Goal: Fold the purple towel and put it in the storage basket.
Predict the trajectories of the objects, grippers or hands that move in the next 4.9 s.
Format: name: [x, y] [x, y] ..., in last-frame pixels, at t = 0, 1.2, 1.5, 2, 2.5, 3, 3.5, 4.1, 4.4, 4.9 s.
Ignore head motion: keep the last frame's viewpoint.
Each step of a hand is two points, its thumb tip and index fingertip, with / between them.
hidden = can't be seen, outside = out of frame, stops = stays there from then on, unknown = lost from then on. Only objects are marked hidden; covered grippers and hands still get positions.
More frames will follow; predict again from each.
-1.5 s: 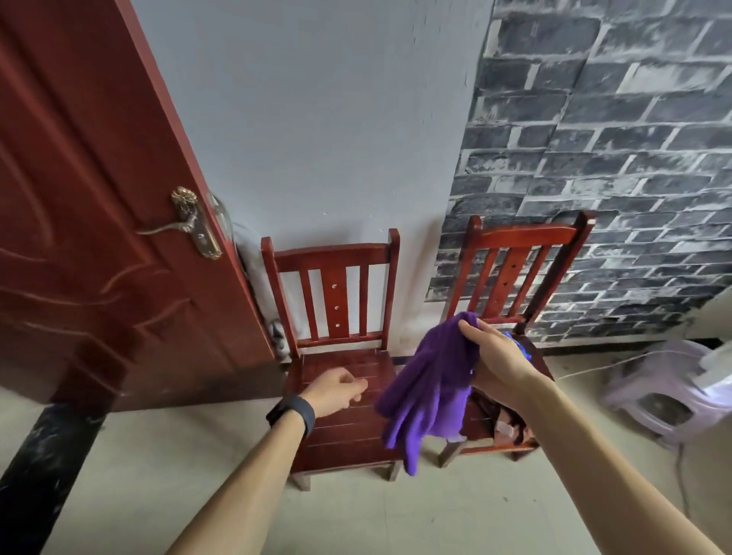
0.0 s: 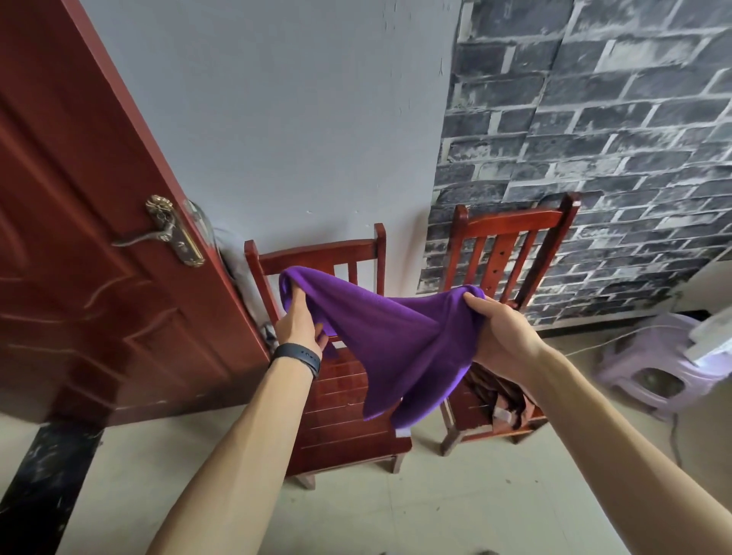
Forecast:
purple towel: [400, 343] [394, 380] [378, 379] [369, 368] [377, 364] [372, 468] [337, 411] [336, 383] [342, 391] [343, 389]
left hand: [299, 281]/[309, 302] [321, 355]/[326, 341] [299, 347]/[296, 349] [275, 338]/[279, 329] [281, 362]/[277, 339] [266, 477]/[269, 473] [270, 383]/[263, 389] [290, 355]/[277, 348] [288, 425]/[279, 427] [291, 439]/[288, 447]
right hand: [461, 297]/[444, 300] [484, 314]/[481, 327] [480, 301]/[474, 311] [467, 318]/[460, 301] [476, 317]/[467, 304] [467, 450]/[458, 439] [398, 378]/[402, 373] [378, 349]/[388, 338] [385, 422]/[395, 424] [389, 430]/[397, 436]

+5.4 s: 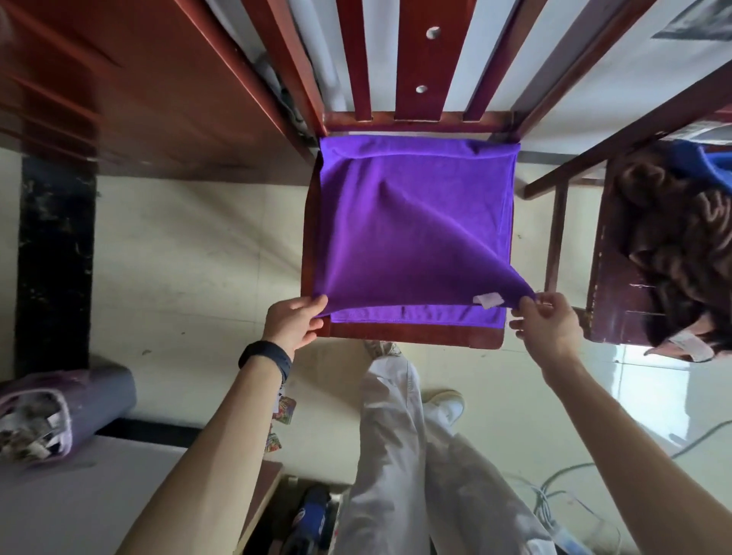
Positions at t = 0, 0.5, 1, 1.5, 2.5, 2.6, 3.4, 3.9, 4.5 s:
purple towel: [416, 231] [417, 232] [414, 238] [462, 390] [453, 423] [443, 410] [413, 179] [397, 304] [396, 263]
left hand: [327, 296]/[323, 298] [337, 312]/[327, 316] [311, 305]/[311, 311] [254, 347]/[280, 326] [190, 407]/[160, 421] [196, 377]/[198, 371] [206, 248]/[200, 244] [297, 384]/[294, 381] [306, 233]/[306, 236]
right hand: [523, 300]/[525, 302] [494, 321]/[505, 324] [519, 312]/[526, 317] [715, 388]/[693, 377] [706, 516]/outside [697, 491]/[730, 429] [651, 276]/[656, 242] [501, 402]/[500, 400] [498, 232]/[496, 239]

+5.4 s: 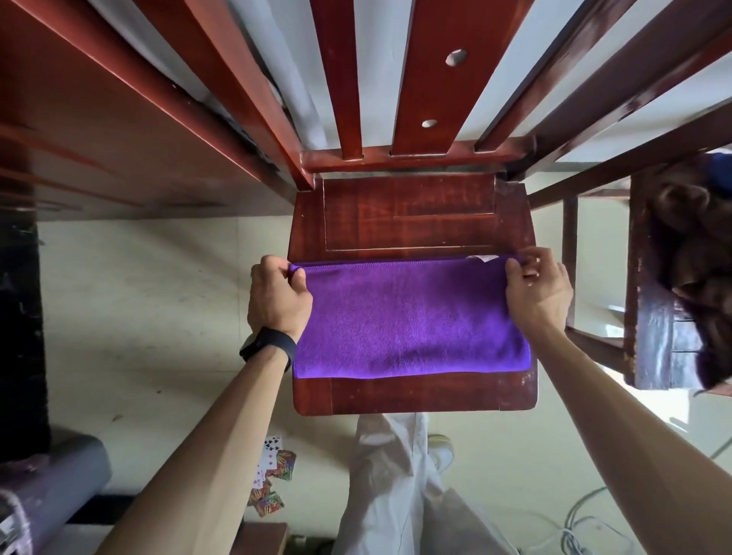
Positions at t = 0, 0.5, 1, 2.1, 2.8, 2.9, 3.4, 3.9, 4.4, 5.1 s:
purple towel: [409, 318] [408, 317] [421, 303] [465, 341] [473, 378] [473, 365] [463, 330] [462, 328] [455, 325] [455, 326]
left hand: [296, 270]/[286, 267] [372, 324]/[354, 279] [414, 281]/[422, 244] [409, 439]/[398, 442] [415, 443]/[408, 431] [417, 385]/[412, 382] [412, 274]/[403, 276] [416, 281]/[400, 265] [436, 324]/[434, 275] [409, 314]/[392, 303]
right hand: [515, 260]/[520, 254] [459, 304]/[475, 262] [467, 384]/[504, 345] [521, 434]/[528, 435] [536, 454]/[540, 439] [538, 394]/[539, 388] [526, 286]/[524, 288] [521, 286]/[532, 284] [473, 326]/[500, 288] [507, 323]/[518, 311]

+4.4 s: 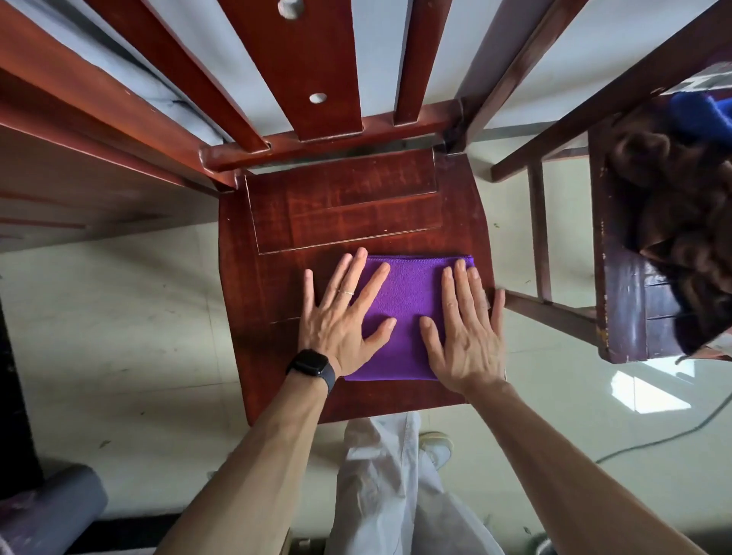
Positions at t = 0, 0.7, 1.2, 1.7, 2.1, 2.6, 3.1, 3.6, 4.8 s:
purple towel: [407, 317] [407, 317] [409, 330] outside hidden hidden hidden hidden outside
left hand: [387, 318]/[379, 265] [357, 311]/[340, 300] [357, 325]/[356, 301] [650, 540]/[681, 484] unknown
right hand: [427, 315]/[452, 271] [461, 309]/[475, 293] [465, 342]/[468, 318] outside unknown

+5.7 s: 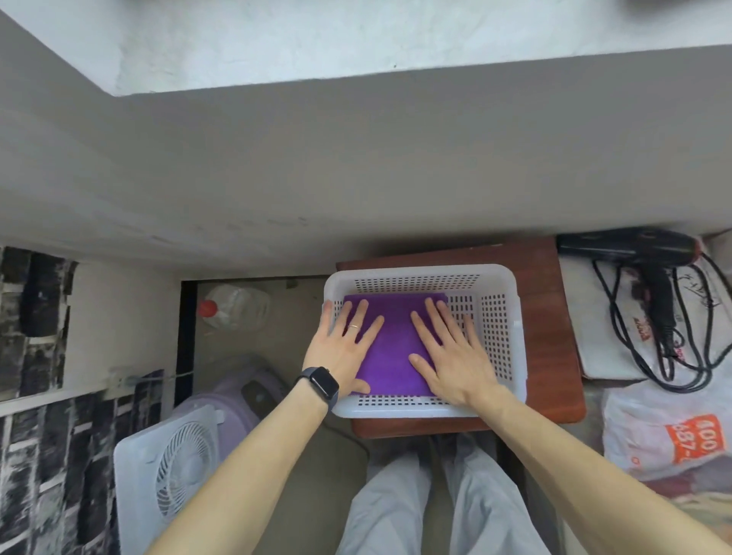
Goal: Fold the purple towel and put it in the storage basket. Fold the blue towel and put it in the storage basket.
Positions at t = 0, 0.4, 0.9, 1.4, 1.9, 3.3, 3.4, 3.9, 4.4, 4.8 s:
left hand: [373, 383]/[376, 309] [376, 374]/[377, 302] [379, 361]/[373, 327] outside outside outside outside outside unknown
right hand: [413, 351]/[418, 310] [410, 346]/[417, 309] [427, 360]/[422, 328] outside outside outside outside outside outside unknown

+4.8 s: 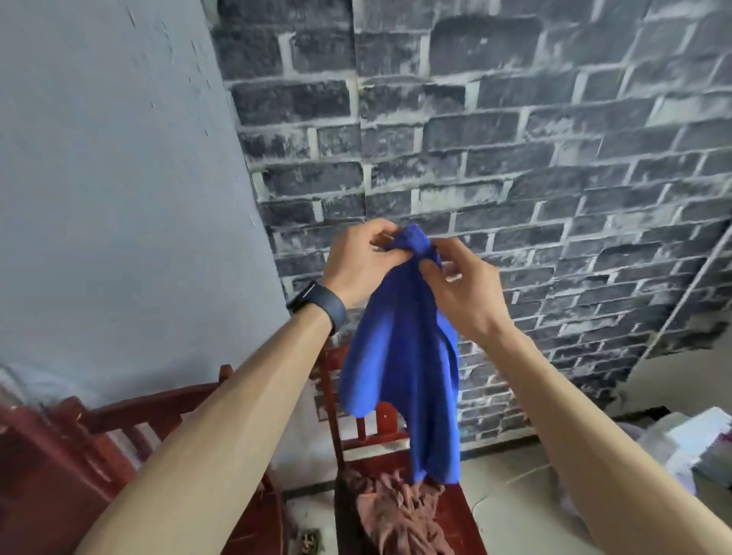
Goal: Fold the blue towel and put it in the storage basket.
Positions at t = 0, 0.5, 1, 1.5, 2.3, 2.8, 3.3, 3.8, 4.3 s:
blue towel: [408, 349] [341, 347] [181, 448] [40, 391] [150, 540] [163, 514] outside outside outside
left hand: [408, 254]/[405, 241] [315, 399]/[313, 392] [28, 340]/[35, 320] outside [48, 514]/[43, 528] outside outside outside outside
right hand: [424, 264]/[420, 251] [307, 208]/[302, 206] [173, 315]/[177, 308] outside/[8, 374] [69, 507]/[76, 501] [235, 466]/[231, 480] [202, 515]/[199, 514] [210, 499]/[218, 501] [200, 538]/[211, 520]

